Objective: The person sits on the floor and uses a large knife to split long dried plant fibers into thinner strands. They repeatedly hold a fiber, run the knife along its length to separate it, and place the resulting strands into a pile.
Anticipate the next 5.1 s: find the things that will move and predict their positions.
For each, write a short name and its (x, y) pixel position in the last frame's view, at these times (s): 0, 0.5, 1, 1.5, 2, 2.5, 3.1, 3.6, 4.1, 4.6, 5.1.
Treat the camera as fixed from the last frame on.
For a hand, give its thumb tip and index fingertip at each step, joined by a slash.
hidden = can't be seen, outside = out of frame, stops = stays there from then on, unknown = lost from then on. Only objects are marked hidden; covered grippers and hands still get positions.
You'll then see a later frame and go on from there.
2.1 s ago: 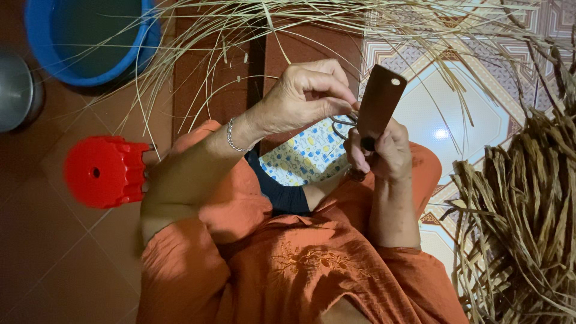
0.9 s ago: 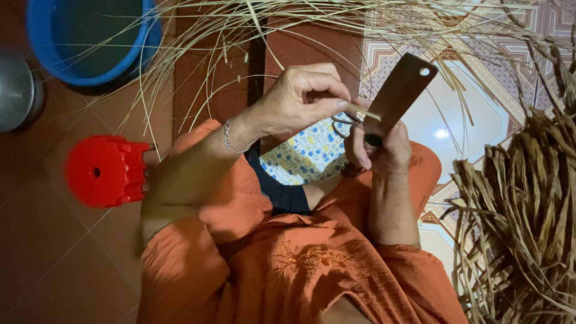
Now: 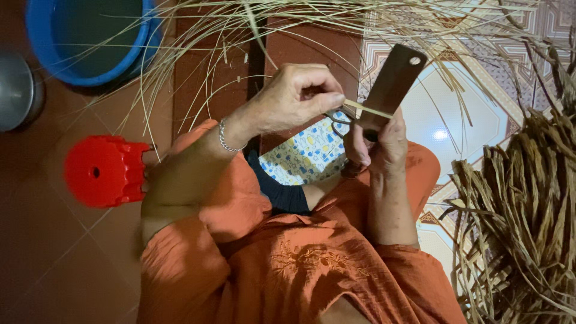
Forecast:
large knife with wooden handle: (382, 110) (378, 106) (373, 103) (372, 104) (370, 103) (376, 151) (374, 308) (463, 164) (447, 95) (482, 120) (413, 84)
long pale fiber strip: (348, 103) (352, 102) (352, 101) (352, 102) (353, 103) (343, 169) (317, 283) (338, 192) (347, 139) (348, 106) (339, 90)
left hand: (342, 102)/(339, 101) (344, 100)/(333, 101) (345, 99)/(335, 101) (347, 99)/(337, 101) (348, 101)/(342, 102) (324, 160)/(323, 153) (297, 240)/(309, 220) (325, 195)/(329, 183) (339, 140)/(343, 137) (341, 109)/(342, 104) (331, 90)/(326, 90)
right hand: (395, 124)/(362, 105) (396, 117)/(344, 98) (392, 116)/(343, 97) (388, 116)/(347, 100) (388, 112)/(353, 103) (396, 165)/(347, 175) (394, 299)/(360, 302) (454, 190)/(410, 201) (467, 103)/(434, 91) (487, 124)/(443, 81) (432, 92)/(389, 87)

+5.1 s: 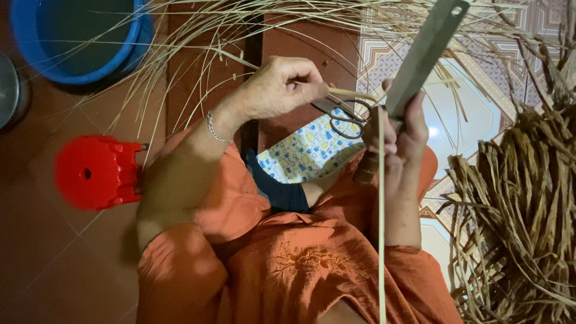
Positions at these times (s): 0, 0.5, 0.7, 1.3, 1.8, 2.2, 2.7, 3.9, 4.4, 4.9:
large knife with wooden handle: (407, 86) (395, 63) (399, 60) (423, 61) (451, 56) (369, 81) (359, 201) (429, 89) (424, 68) (419, 61)
long pale fiber strip: (333, 91) (333, 76) (329, 74) (328, 67) (323, 49) (349, 74) (329, 227) (322, 123) (318, 98) (316, 84)
left hand: (326, 92)/(320, 91) (325, 77)/(322, 78) (323, 76)/(319, 76) (320, 72)/(316, 69) (318, 55)/(315, 56) (341, 76)/(338, 76) (316, 205)/(308, 204) (312, 124)/(312, 124) (305, 98)/(299, 96) (306, 90)/(307, 87)
right hand: (426, 93)/(384, 88) (414, 58)/(394, 65) (414, 56)/(400, 65) (439, 52)/(423, 62) (461, 54)/(435, 46) (388, 79)/(359, 80) (388, 212)/(342, 221) (454, 92)/(414, 79) (446, 61)/(422, 62) (436, 50)/(421, 57)

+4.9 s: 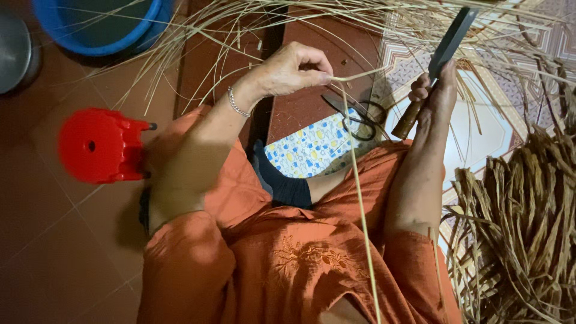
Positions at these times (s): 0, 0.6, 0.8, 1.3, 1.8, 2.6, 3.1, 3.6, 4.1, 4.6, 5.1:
large knife with wooden handle: (437, 68) (377, 82) (362, 78) (376, 71) (383, 68) (401, 72) (375, 76) (372, 167) (332, 294) (452, 105) (424, 82)
long pale fiber strip: (336, 78) (349, 68) (352, 74) (342, 66) (352, 67) (332, 60) (349, 65) (347, 175) (337, 270) (338, 128) (333, 106)
left hand: (329, 82)/(329, 79) (341, 69)/(327, 70) (344, 73)/(323, 73) (332, 67)/(332, 69) (342, 69)/(342, 69) (324, 63)/(324, 62) (341, 65)/(339, 68) (338, 157)/(333, 159) (319, 252)/(320, 225) (335, 128)/(332, 126) (326, 104)/(314, 104)
right hand: (456, 59)/(440, 64) (395, 84)/(365, 69) (380, 78)/(358, 79) (391, 65)/(376, 73) (398, 58)/(382, 84) (412, 60)/(395, 73) (395, 71)/(366, 72) (395, 176)/(353, 190) (410, 193)/(364, 205) (465, 124)/(421, 108) (446, 84)/(414, 80)

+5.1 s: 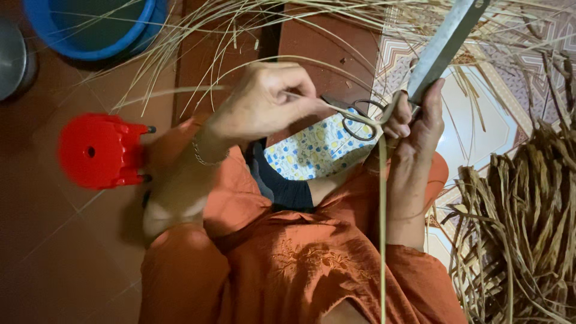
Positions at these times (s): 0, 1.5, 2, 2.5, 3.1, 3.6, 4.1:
large knife with wooden handle: (423, 79) (369, 73) (368, 73) (378, 68) (392, 67) (339, 91) (331, 109)
long pale fiber strip: (331, 106) (329, 76) (325, 75) (327, 72) (321, 63) (331, 73) (345, 61)
left hand: (324, 106)/(311, 106) (322, 77)/(320, 76) (318, 75)/(313, 75) (320, 77)/(316, 74) (313, 68)/(310, 67) (323, 74)/(319, 73) (338, 63)/(334, 37)
right hand: (446, 81)/(413, 78) (386, 72)/(357, 70) (384, 64)/(365, 66) (391, 58)/(378, 67) (408, 62)/(384, 64) (357, 78)/(342, 108) (334, 81)/(321, 90)

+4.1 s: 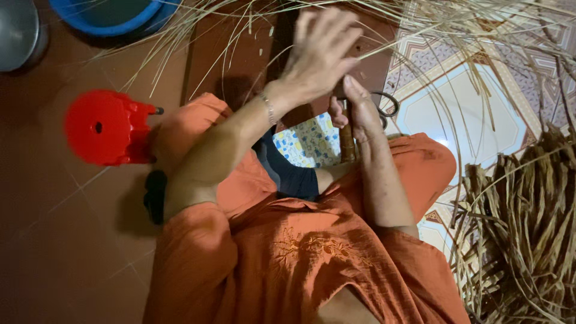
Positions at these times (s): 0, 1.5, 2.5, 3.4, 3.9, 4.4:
large knife with wooden handle: (344, 103) (348, 91) (364, 77) (394, 40) (459, 51) (465, 71)
long pale fiber strip: (362, 57) (230, 2) outside (216, 14) (224, 33) outside
left hand: (355, 59)/(353, 32) outside outside (62, 109)/(64, 110) (59, 114)/(63, 112) outside
right hand: (349, 76)/(335, 84) (359, 89)/(339, 80) (381, 67)/(358, 69) (427, 24)/(384, 6) (507, 4)/(476, 35) unknown

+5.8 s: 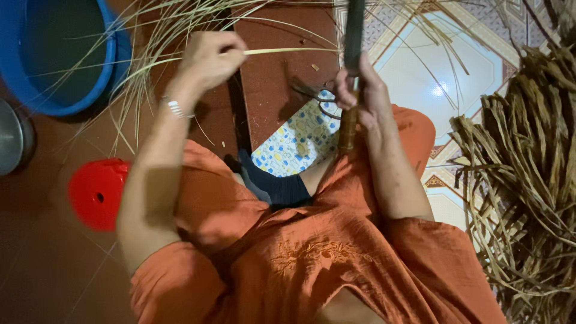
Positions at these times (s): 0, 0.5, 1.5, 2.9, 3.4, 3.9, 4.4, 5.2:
large knife with wooden handle: (351, 70) (385, 58) (318, 80) (334, 107) (324, 102) (351, 97) (321, 97) (313, 97)
long pale fiber strip: (252, 52) (264, 52) hidden (219, 131) (218, 138) (193, 135) (210, 141) (155, 146)
left hand: (236, 54)/(242, 55) (149, 75)/(152, 75) (291, 72)/(290, 66) (302, 106)/(305, 102) (308, 111)/(309, 105) (298, 107)/(301, 102) (302, 111)/(304, 109) (294, 106)/(296, 104)
right hand: (367, 53)/(341, 68) (405, 37)/(373, 35) (341, 80)/(313, 74) (353, 122)/(315, 97) (340, 118)/(323, 104) (362, 118)/(313, 92) (336, 117)/(304, 97) (333, 111)/(299, 91)

